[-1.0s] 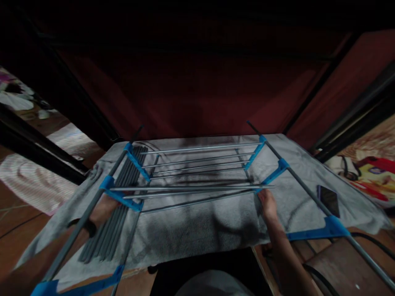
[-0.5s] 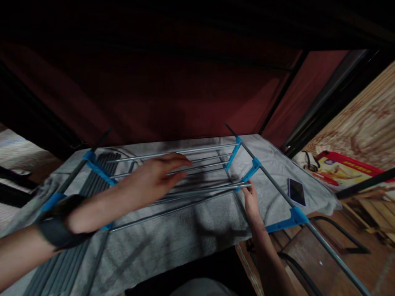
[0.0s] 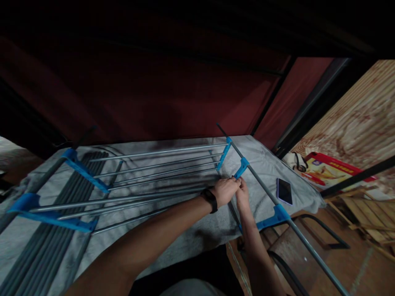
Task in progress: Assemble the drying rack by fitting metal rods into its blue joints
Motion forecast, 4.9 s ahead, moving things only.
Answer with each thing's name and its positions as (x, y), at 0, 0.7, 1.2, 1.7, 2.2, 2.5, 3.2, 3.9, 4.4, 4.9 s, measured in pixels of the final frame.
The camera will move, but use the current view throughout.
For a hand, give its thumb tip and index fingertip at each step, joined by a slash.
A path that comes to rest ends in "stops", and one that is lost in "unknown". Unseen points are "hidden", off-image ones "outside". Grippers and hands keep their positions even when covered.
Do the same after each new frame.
silver metal rod: (151, 194) (149, 182) (150, 182) (151, 177) (151, 190) (152, 189) (154, 185) (150, 190) stops
left hand: (233, 187)/(240, 183) (234, 172)/(238, 170) (235, 172)/(238, 171) (234, 173)/(236, 174) (235, 172)/(236, 176) unknown
right hand: (234, 183)/(234, 176) (234, 178)/(231, 175) (233, 179)/(231, 175) (233, 179)/(230, 175) (233, 179)/(229, 176) (233, 179)/(229, 176) (230, 183)/(229, 175) (224, 197)/(224, 189) (222, 190)/(225, 184) unknown

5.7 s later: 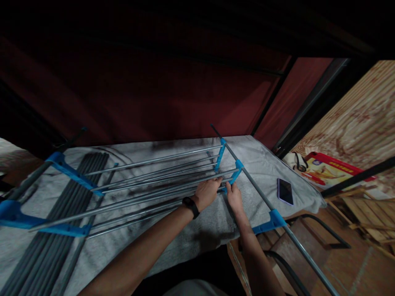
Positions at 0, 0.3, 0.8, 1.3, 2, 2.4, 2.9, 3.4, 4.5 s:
metal drying rack with blue joints: (162, 179) (162, 179) (164, 180) (168, 183) (173, 182) (178, 182) (179, 182) (171, 181) (179, 185)
left hand: (214, 186)/(223, 181) (216, 184)/(223, 180) (215, 189)/(222, 186) (185, 218)/(191, 215) unknown
right hand: (227, 183)/(225, 185) (227, 182)/(225, 185) (227, 184)/(226, 188) (226, 186)/(226, 190) (228, 185)/(228, 189) (237, 184)/(237, 188) (237, 185)/(236, 189) (236, 184)/(235, 188) (176, 216)/(166, 213)

